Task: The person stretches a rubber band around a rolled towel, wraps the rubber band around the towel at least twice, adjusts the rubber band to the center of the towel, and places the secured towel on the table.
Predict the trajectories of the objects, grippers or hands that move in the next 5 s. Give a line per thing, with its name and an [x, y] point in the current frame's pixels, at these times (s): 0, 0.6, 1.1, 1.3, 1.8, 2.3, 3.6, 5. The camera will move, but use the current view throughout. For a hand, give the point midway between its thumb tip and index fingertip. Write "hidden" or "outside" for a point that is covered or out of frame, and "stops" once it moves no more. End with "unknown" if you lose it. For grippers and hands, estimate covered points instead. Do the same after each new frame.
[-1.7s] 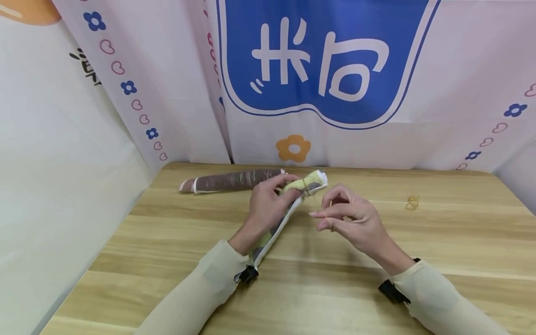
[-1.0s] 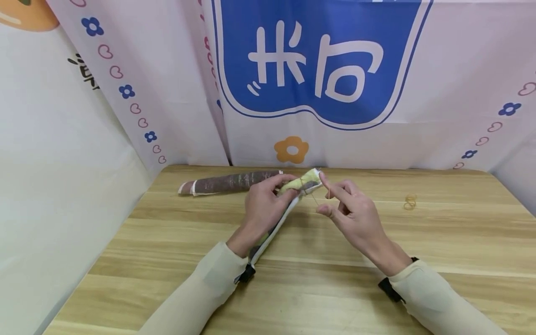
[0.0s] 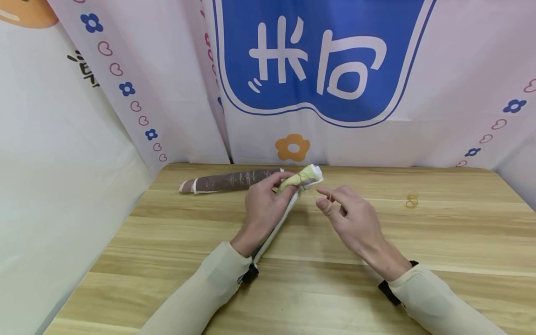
yellow patterned rolled towel: [285, 211] [292, 215] [294, 216] [294, 218] [288, 204] [283, 205] [285, 215] [288, 220]
tan rubber band: [304, 183] [318, 179] [320, 183] [321, 185] [320, 192] [317, 196] [322, 209] [322, 211]
left hand: [288, 180] [297, 181] [303, 185] [304, 187] [304, 193] [302, 197] [308, 210] [312, 211]
right hand: [311, 193] [315, 191] [318, 190] [319, 187] [318, 189] [317, 192] [311, 213] [312, 214]

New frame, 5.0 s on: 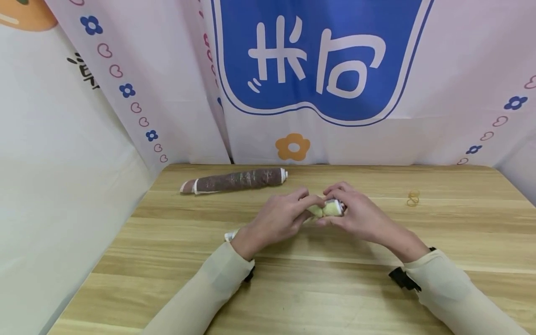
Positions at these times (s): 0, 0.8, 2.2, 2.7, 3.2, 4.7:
yellow patterned rolled towel: [288, 220] [292, 218] [305, 227] [317, 239] [317, 241] [316, 257]
tan rubber band: [322, 210] [315, 188] [320, 184] [320, 186] [319, 186] [316, 200]
left hand: [312, 211] [302, 187] [309, 189] [311, 191] [311, 193] [304, 192]
right hand: [312, 213] [314, 197] [320, 193] [320, 192] [321, 191] [313, 204]

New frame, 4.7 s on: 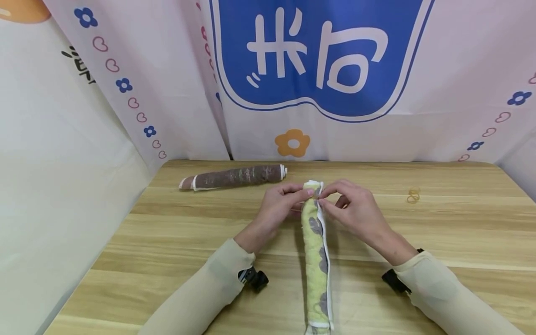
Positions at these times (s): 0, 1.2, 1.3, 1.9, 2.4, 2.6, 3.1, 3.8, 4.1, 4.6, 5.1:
yellow patterned rolled towel: [316, 254] [316, 255] [316, 254] [312, 234] [312, 236] [313, 236] [313, 237] [313, 232] stops
tan rubber band: [316, 197] [319, 201] [319, 199] [313, 181] stops
left hand: [303, 189] [306, 190] [306, 189] [303, 174] [303, 177] [303, 177] [305, 178] [303, 174] stops
right hand: [313, 201] [318, 210] [317, 209] [310, 186] [309, 189] [309, 187] [313, 194] [313, 187] [307, 185] [312, 193] [310, 186]

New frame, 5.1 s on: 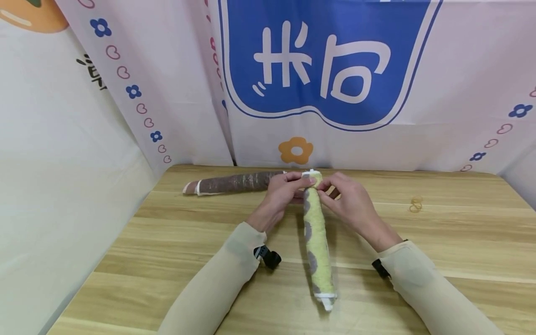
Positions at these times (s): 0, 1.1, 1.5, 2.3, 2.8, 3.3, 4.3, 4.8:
tan rubber band: [314, 188] [314, 193] [316, 189] [318, 194] stops
right hand: [313, 193] [317, 201] [315, 192] [317, 201] [313, 207] [316, 203] [311, 196] [314, 200]

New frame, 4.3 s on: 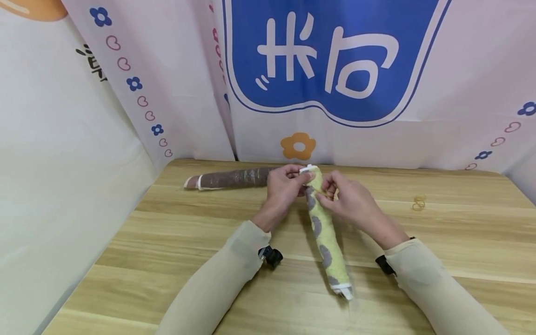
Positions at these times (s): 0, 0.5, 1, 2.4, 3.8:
yellow patterned rolled towel: [324, 231] [328, 235] [334, 236] [335, 231] [330, 220]
left hand: [303, 172] [310, 173] [316, 182] [309, 182] [311, 170]
right hand: [314, 193] [317, 198] [320, 199] [317, 206] [314, 188]

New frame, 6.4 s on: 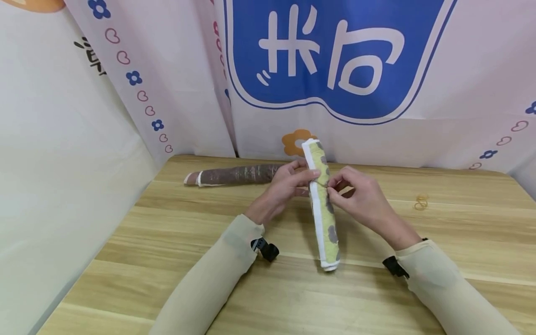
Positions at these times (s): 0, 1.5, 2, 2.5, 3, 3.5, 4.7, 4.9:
right hand: [323, 189] [326, 187] [319, 185] [319, 192] [320, 201] [322, 201] [318, 194] [320, 197]

